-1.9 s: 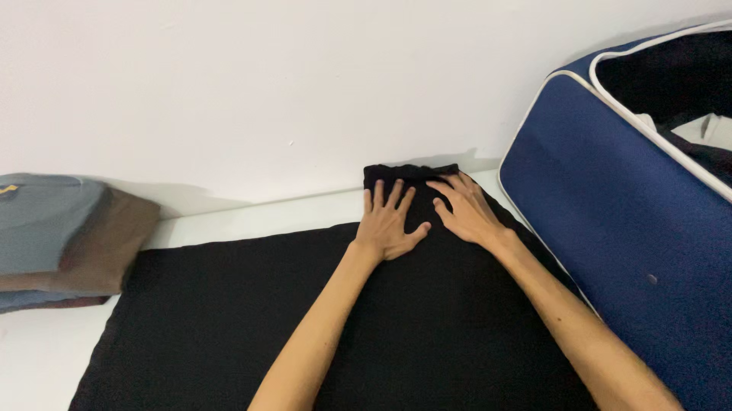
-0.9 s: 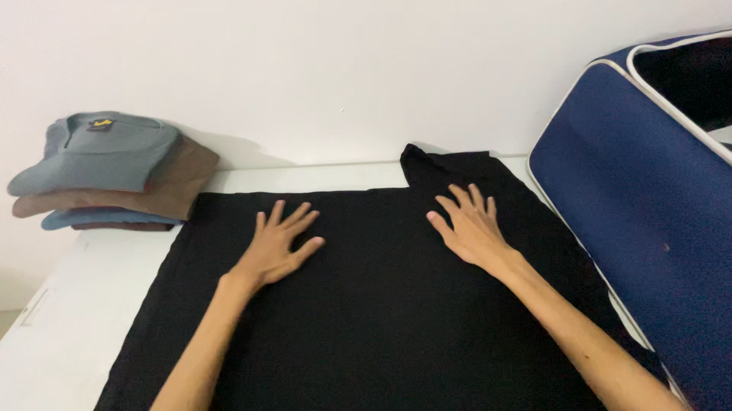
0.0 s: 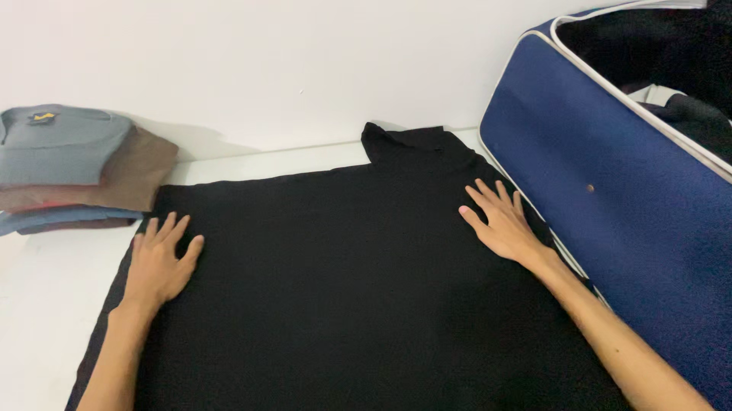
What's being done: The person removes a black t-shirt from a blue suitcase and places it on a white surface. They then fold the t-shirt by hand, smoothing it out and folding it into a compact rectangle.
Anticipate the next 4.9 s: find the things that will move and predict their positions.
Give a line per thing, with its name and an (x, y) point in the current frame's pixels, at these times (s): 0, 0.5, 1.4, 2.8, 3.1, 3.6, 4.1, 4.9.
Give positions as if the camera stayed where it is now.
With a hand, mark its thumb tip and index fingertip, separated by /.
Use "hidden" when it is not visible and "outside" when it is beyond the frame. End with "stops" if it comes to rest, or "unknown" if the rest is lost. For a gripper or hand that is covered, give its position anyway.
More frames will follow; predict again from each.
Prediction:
left hand: (199, 239)/(184, 214) (216, 255)/(199, 230) (244, 262)/(227, 233) (501, 229)/(494, 195) (501, 224)/(486, 192) (347, 227)/(340, 203) (204, 235)/(181, 217) (217, 223)/(193, 206)
right hand: (463, 211)/(471, 187) (477, 214)/(482, 187) (509, 228)/(488, 206) (564, 262)/(553, 240) (551, 236)/(534, 210) (506, 211)/(488, 205) (463, 215)/(457, 204) (451, 183)/(458, 172)

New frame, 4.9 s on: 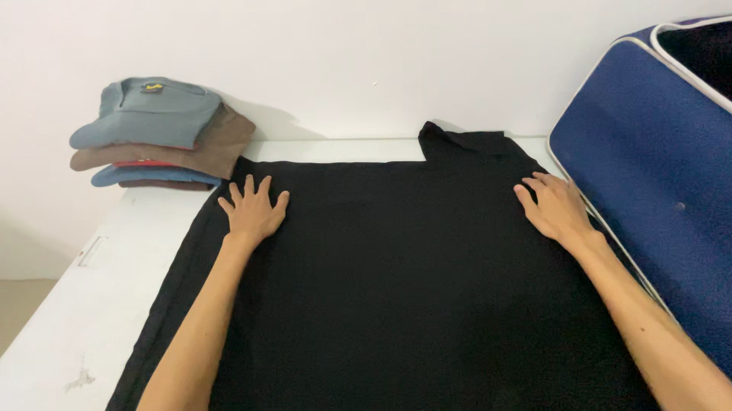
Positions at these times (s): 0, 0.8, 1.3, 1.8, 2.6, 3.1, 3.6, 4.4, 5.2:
black t-shirt: (395, 291) (395, 291) (395, 291) (384, 266) (391, 268) (402, 286) (395, 305) (387, 312) (406, 304)
left hand: (284, 196)/(265, 178) (319, 182)/(326, 164) (261, 172)/(270, 151) (261, 166)/(266, 152) (256, 165)/(255, 159) (242, 166)/(230, 166) (219, 207)/(222, 193) (196, 210)/(183, 206) (211, 210)/(188, 205)
right hand: (518, 188)/(525, 177) (465, 157)/(463, 156) (493, 154)/(493, 151) (480, 154)/(483, 145) (491, 154)/(497, 148) (524, 146)/(533, 139) (524, 184)/(528, 179) (527, 237)/(534, 209) (586, 216)/(594, 213)

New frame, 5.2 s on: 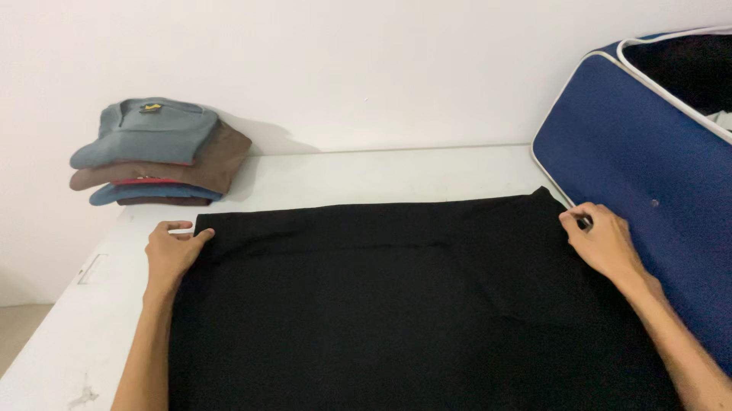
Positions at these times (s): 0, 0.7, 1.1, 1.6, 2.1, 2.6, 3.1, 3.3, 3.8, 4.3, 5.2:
left hand: (208, 231)/(185, 228) (197, 221)/(205, 211) (200, 226)/(208, 212) (200, 232)/(202, 214) (209, 239)/(186, 221) (201, 232)/(179, 220) (204, 224)/(164, 222) (210, 229)/(196, 220) (209, 242)/(213, 211) (195, 236)/(202, 212) (201, 234)/(208, 222)
right hand: (565, 220)/(572, 217) (552, 220)/(541, 211) (553, 223)/(540, 202) (547, 219)/(543, 207) (530, 227)/(546, 231) (546, 231)/(542, 225) (547, 226)/(549, 218) (546, 230)/(538, 215) (542, 241)/(548, 201) (557, 239)/(547, 206) (545, 240)/(557, 222)

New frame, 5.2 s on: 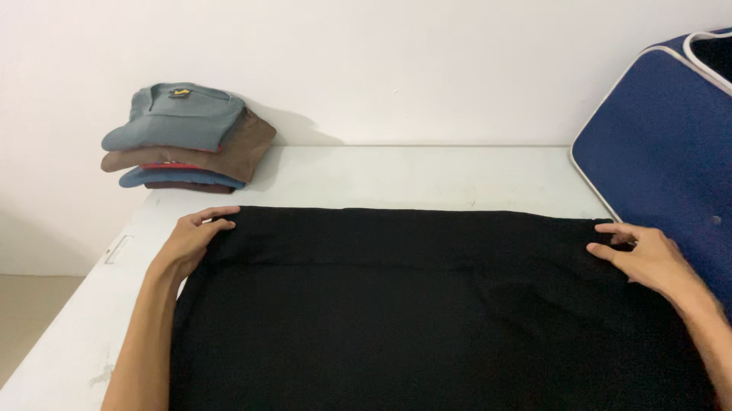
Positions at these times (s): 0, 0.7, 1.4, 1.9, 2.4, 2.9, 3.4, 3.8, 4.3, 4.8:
black t-shirt: (429, 314) (414, 300) (412, 306) (415, 306) (410, 305) (407, 302) (411, 294) (410, 295) (409, 299) (401, 295)
left hand: (228, 222)/(236, 210) (236, 209)/(241, 193) (232, 204)/(248, 197) (227, 214)/(242, 193) (226, 212)/(239, 194) (216, 224)/(233, 198) (217, 230)/(233, 201) (221, 230)/(226, 204) (221, 217)/(222, 203) (355, 227)/(343, 200)
right hand: (593, 252)/(608, 233) (568, 213)/(576, 188) (572, 215)/(591, 196) (581, 228)/(591, 187) (558, 227)/(572, 191) (573, 235)/(575, 192) (567, 220)/(585, 185) (571, 207)/(588, 178) (569, 198)/(582, 185) (383, 225)/(383, 202)

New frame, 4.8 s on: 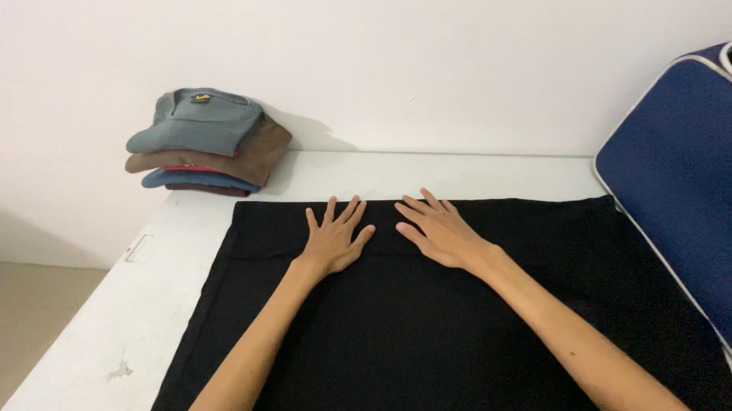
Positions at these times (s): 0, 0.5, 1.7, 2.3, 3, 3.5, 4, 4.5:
black t-shirt: (429, 311) (429, 311) (429, 311) (429, 311) (388, 305) (400, 309) (406, 308) (407, 308)
left hand: (372, 230)/(360, 203) (334, 229)/(327, 205) (384, 225)/(374, 196) (301, 230)/(285, 205) (344, 219)/(346, 211) (476, 237)/(475, 205) (481, 242)/(474, 207) (481, 238)/(467, 206)
right hand: (401, 228)/(401, 206) (391, 229)/(393, 206) (524, 220)/(531, 198) (538, 218)/(554, 194) (561, 210)/(564, 199) (572, 208)/(564, 193) (567, 213)/(566, 192) (555, 203)/(551, 189)

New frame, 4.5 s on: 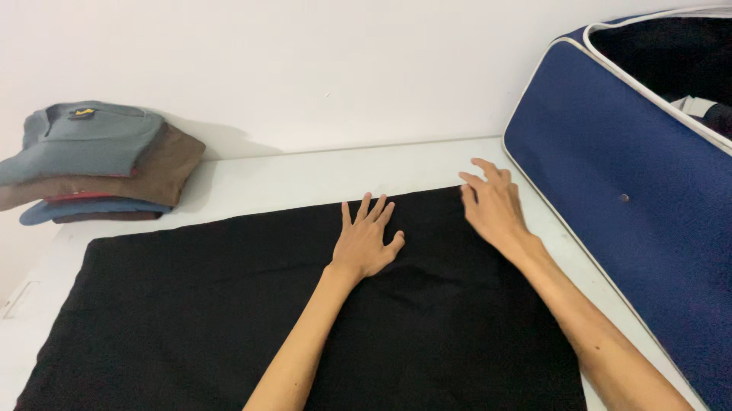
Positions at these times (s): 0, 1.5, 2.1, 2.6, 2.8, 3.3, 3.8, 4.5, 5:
black t-shirt: (337, 317) (304, 317) (302, 315) (317, 314) (316, 310) (318, 309) (311, 300) (310, 303) (313, 308)
left hand: (401, 235)/(387, 203) (427, 270)/(419, 269) (420, 262)/(408, 258) (389, 248)/(388, 250) (384, 221)/(382, 227) (383, 229)/(371, 198) (370, 242)/(383, 199) (372, 244)/(366, 201) (370, 223)/(362, 193)
right hand: (465, 192)/(461, 179) (455, 274)/(450, 255) (470, 263)/(460, 255) (468, 285)/(473, 275) (475, 240)/(475, 219) (460, 189)/(452, 183) (462, 222)/(452, 187) (475, 191)/(466, 179) (468, 200)/(465, 187)

